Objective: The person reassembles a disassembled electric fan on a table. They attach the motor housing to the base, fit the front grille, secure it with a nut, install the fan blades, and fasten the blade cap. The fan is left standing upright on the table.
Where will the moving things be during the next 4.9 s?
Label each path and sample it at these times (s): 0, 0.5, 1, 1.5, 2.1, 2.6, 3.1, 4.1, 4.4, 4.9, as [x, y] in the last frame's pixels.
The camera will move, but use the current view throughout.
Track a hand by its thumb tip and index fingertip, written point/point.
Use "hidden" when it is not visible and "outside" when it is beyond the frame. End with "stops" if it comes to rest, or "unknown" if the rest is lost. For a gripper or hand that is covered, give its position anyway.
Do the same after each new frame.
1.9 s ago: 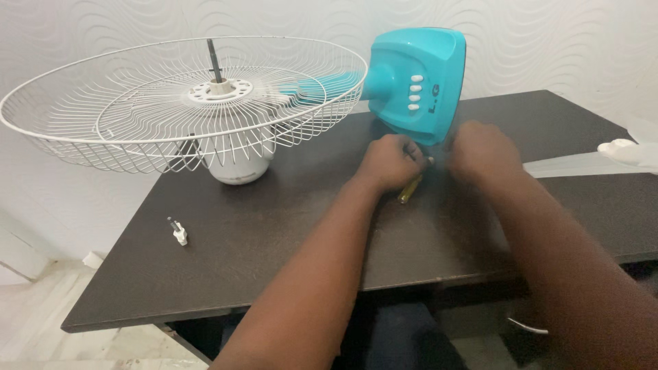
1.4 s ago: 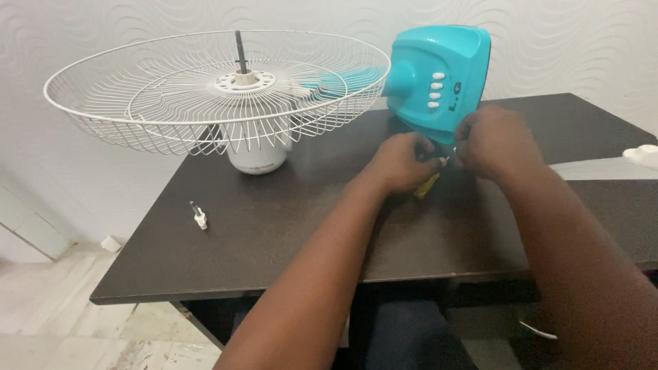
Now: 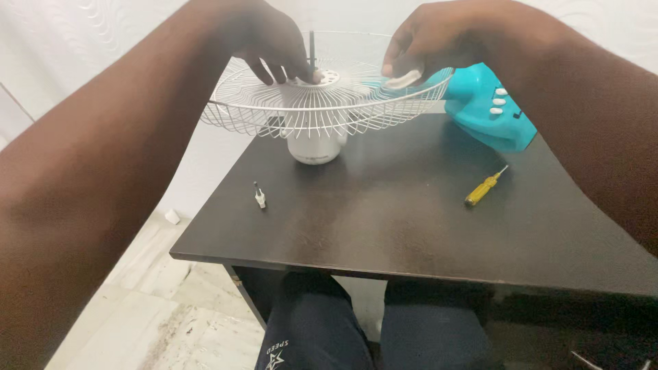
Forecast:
white plastic grille lock nut: [403, 79] [372, 66] [303, 55] [303, 68] [301, 69] [309, 75] stops
white wire fan grille: [317, 88] [306, 87] [302, 96] [306, 102] [310, 100] stops
left hand: [315, 78]/[296, 69] [298, 90]/[283, 71] [296, 96]/[279, 92] [295, 103]/[293, 69] [302, 99]/[290, 77] [306, 80]/[298, 75] [308, 94]/[300, 76] stops
right hand: [391, 74]/[392, 68] [349, 64]/[361, 57] [295, 35]/[300, 50] [307, 62]/[311, 67] [311, 83]/[309, 64] [317, 81]/[318, 67] [321, 87]/[325, 79] [322, 73]/[322, 75] [326, 74]/[326, 73] [320, 75]/[320, 67]

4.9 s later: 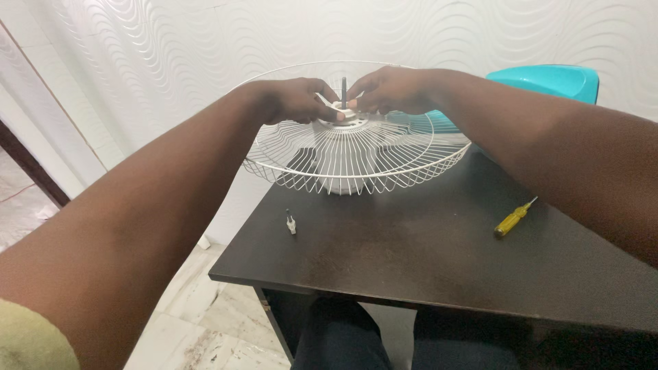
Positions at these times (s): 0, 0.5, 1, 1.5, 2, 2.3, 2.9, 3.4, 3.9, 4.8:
left hand: [341, 121]/[331, 104] [332, 121]/[334, 105] [329, 113]/[326, 115] [336, 124]/[330, 100] [331, 118]/[319, 118] [329, 112]/[318, 115] [334, 118]/[327, 112] [331, 111]/[322, 112] [326, 113]/[329, 105] [306, 118]/[310, 116]
right hand: [352, 107]/[351, 99] [352, 115]/[357, 113] [355, 117]/[352, 97] [366, 107]/[351, 101] [362, 108]/[352, 102] [352, 119]/[346, 97] [363, 107]/[353, 98] [359, 108]/[353, 98] [367, 112]/[362, 113] [374, 108]/[369, 107]

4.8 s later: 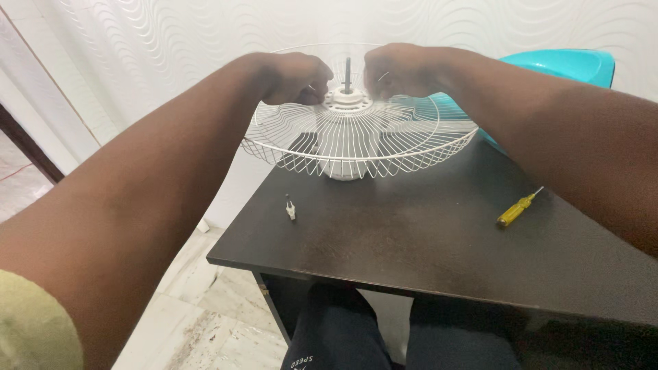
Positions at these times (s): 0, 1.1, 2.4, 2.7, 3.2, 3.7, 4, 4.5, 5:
left hand: [310, 100]/[313, 99] [328, 105]/[328, 86] [327, 102]/[334, 86] [337, 105]/[330, 91] [327, 100]/[327, 95] [345, 109]/[328, 98] [333, 102]/[341, 84] [333, 97]/[336, 88] [332, 94]/[338, 92]
right hand: [380, 91]/[375, 90] [378, 94]/[364, 92] [363, 101]/[359, 96] [369, 101]/[367, 100] [362, 106]/[367, 95] [359, 107]/[367, 99] [361, 108]/[367, 102] [360, 105]/[356, 84] [355, 107]/[368, 94]

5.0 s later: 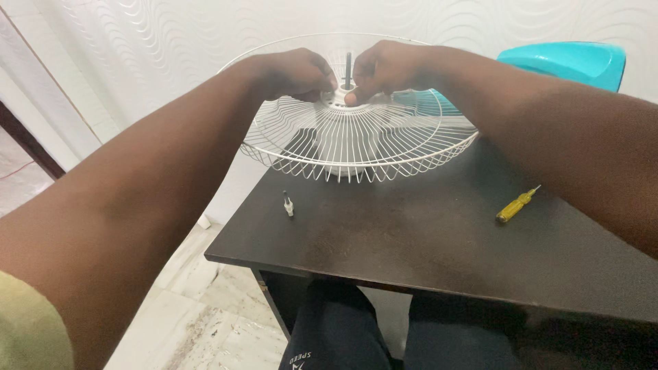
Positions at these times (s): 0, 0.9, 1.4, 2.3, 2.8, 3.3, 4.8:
white plastic grille lock nut: [345, 94] [350, 94] [348, 95] [350, 98] [350, 99] [350, 97] [362, 104]
left hand: [330, 93]/[337, 91] [335, 99]/[339, 86] [333, 100]/[334, 92] [351, 106]/[321, 101] [345, 109]/[323, 104] [336, 101]/[340, 90] [364, 76]/[351, 77]
right hand: [353, 106]/[366, 93] [369, 105]/[373, 100] [362, 102]/[353, 85] [364, 107]/[365, 96] [367, 106]/[369, 99] [370, 105]/[369, 100] [395, 104]/[391, 95]

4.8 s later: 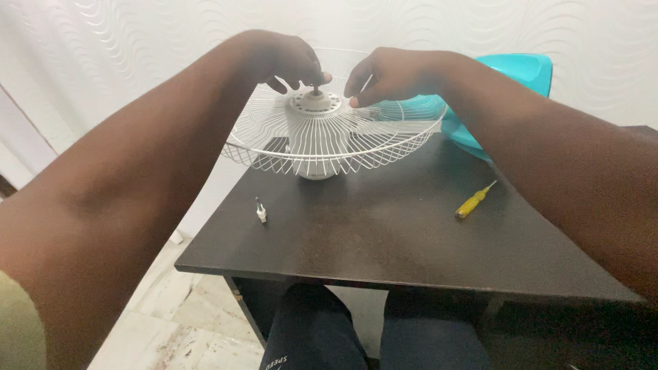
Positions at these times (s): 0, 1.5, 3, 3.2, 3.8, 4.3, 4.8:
left hand: [326, 79]/[314, 81] [468, 77]/[464, 62] [461, 171]/[474, 146] [469, 170]/[475, 140] [537, 177]/[540, 167] [538, 190]/[539, 188] [543, 192]/[546, 189]
right hand: [357, 105]/[353, 97] [478, 69]/[474, 60] [467, 170]/[470, 179] [472, 171]/[475, 168] [558, 166]/[580, 167] [551, 185]/[591, 190] [615, 178]/[621, 181]

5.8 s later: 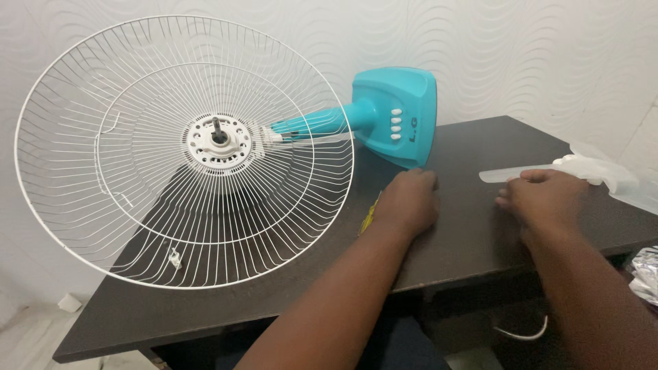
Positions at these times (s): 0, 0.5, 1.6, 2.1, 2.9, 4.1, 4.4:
translucent three-blade fan propeller: [596, 174] [579, 137] [266, 120] [199, 125] [190, 124] [192, 130] [195, 129]
left hand: [431, 194]/[431, 189] [444, 175]/[443, 162] [292, 147]/[296, 153] [246, 144]/[251, 141] [244, 142]/[255, 143] [201, 137]/[208, 132] [186, 123]/[199, 135]
right hand: [511, 186]/[519, 179] [484, 189]/[499, 175] [353, 187]/[344, 179] [306, 158]/[302, 145] [304, 171]/[300, 135] [295, 180]/[296, 152] [296, 174]/[302, 153]

